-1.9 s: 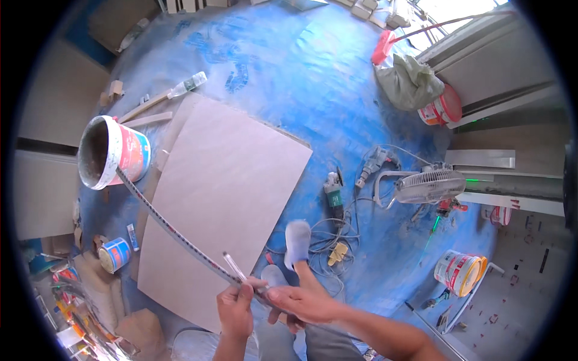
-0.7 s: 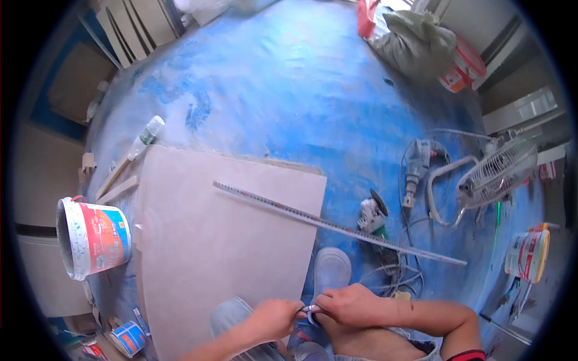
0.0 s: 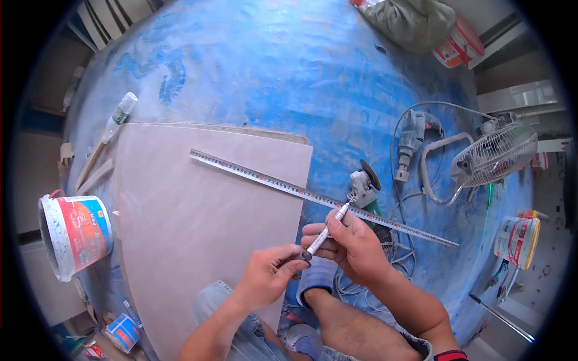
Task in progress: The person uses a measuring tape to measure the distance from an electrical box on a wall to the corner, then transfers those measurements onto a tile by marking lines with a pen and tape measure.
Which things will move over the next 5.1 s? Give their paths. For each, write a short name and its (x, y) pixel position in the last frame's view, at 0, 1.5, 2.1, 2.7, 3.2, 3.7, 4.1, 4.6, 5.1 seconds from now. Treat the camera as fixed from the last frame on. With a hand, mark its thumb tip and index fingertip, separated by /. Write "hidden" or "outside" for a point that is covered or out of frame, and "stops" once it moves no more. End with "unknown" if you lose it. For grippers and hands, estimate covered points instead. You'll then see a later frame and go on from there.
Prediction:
metal measuring tape strip: (321, 199) (311, 152) stops
white marker pen: (327, 231) (248, 121) (168, 176) (167, 172) (172, 170) (176, 161) (185, 155) (189, 151) (171, 146)
left hand: (303, 263)/(307, 258) (247, 138)/(245, 135) (193, 184)/(189, 180) (182, 184)/(179, 182) (179, 181)/(179, 179) (175, 174)/(175, 167) (182, 168)/(180, 158) (186, 164)/(185, 154) (170, 163)/(168, 154)
right hand: (335, 221)/(326, 223) (321, 155)/(322, 159) (319, 153)/(322, 158) (318, 152)/(323, 160) (318, 152)/(322, 159) (320, 152)/(324, 157) (324, 152)/(328, 160) stops

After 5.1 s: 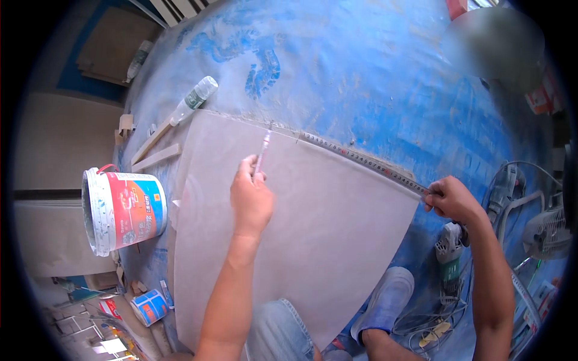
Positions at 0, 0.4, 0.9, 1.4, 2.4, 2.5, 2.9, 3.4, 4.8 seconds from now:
metal measuring tape strip: (414, 186) (402, 191) (412, 204) (412, 191) (415, 186) (415, 186) (413, 187) (414, 186) (401, 182)
white marker pen: (263, 152) (356, 155) (330, 136) (313, 126) (284, 115) (285, 116) (283, 117) (283, 118) (193, 167)
left hand: (259, 172)/(257, 160) (348, 166)/(345, 159) (328, 156)/(322, 154) (314, 147)/(309, 147) (287, 137)/(283, 136) (288, 138)/(284, 135) (286, 137)/(282, 134) (287, 137)/(282, 133) (200, 178)/(196, 178)
right hand: (432, 200)/(430, 203) (420, 204)/(422, 212) (431, 216)/(432, 222) (432, 203)/(432, 209) (426, 197)/(425, 201) (426, 197)/(424, 200) (424, 198)/(422, 202) stops

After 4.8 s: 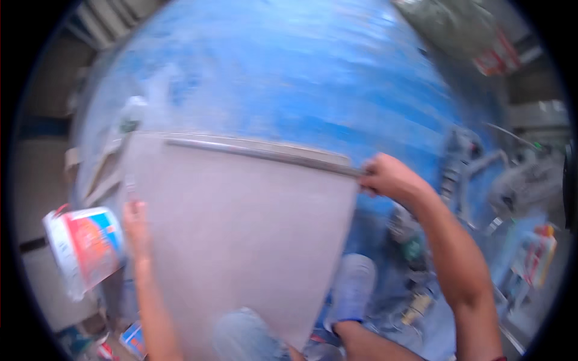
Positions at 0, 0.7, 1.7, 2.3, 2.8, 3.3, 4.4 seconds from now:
metal measuring tape strip: (339, 169) (337, 166) (336, 164) (336, 164) (338, 167) outside (255, 4)
white marker pen: (132, 191) (156, 152) (161, 145) (162, 150) (162, 157) (119, 276) (184, 156)
left hand: (139, 201)/(137, 202) (151, 165)/(153, 165) (155, 165)/(157, 160) (158, 173)/(158, 167) (160, 179)/(157, 174) (132, 285)/(122, 279) (203, 160)/(205, 163)
right hand: (364, 183)/(366, 186) (370, 180)/(370, 188) (373, 180)/(372, 187) (372, 181)/(371, 188) (373, 181)/(372, 187) (523, 278)/(512, 281) (200, 108)/(212, 109)

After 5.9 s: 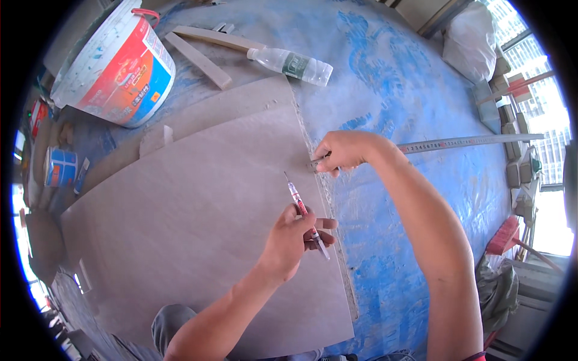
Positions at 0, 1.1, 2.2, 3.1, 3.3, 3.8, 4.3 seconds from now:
metal measuring tape strip: (420, 146) (415, 147) (417, 146) (421, 166) (424, 174) (432, 201) (443, 213)
white marker pen: (305, 215) (316, 207) (318, 209) (323, 228) (325, 237) (332, 265) (340, 278)
left hand: (310, 208)/(313, 218) (314, 196)/(322, 206) (316, 192)/(324, 200) (320, 213)/(331, 220) (322, 221)/(333, 227) (330, 251)/(339, 257) (338, 265)/(346, 270)
right hand: (323, 169)/(321, 167) (321, 169)/(320, 166) (323, 170)/(321, 168) (328, 190)/(324, 186) (330, 198)/(327, 193) (336, 229)/(334, 222) (347, 243)/(343, 236)

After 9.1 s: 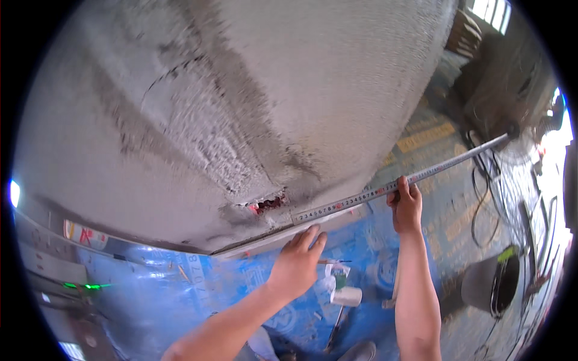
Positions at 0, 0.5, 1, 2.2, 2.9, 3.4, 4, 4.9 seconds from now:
metal measuring tape strip: (402, 182) (386, 168) (383, 166) (401, 156) (406, 149) (414, 147) (406, 145) (394, 158)
white marker pen: (325, 262) (327, 247) (328, 233) (317, 229) (319, 229) (317, 228) hidden hidden
left hand: (312, 257)/(323, 235) (323, 222)/(322, 194) (313, 221)/(316, 196) (300, 221)/(308, 193) (300, 225)/(309, 194) (298, 224)/(310, 194) (299, 219)/(303, 193) (307, 223)/(312, 192)
right hand: (403, 176)/(396, 184) (395, 155)/(388, 161) (395, 152)/(389, 157) (402, 147)/(394, 150) (407, 139)/(409, 143) (407, 148)/(412, 137) (367, 153)/(381, 151) (367, 163)/(384, 154)

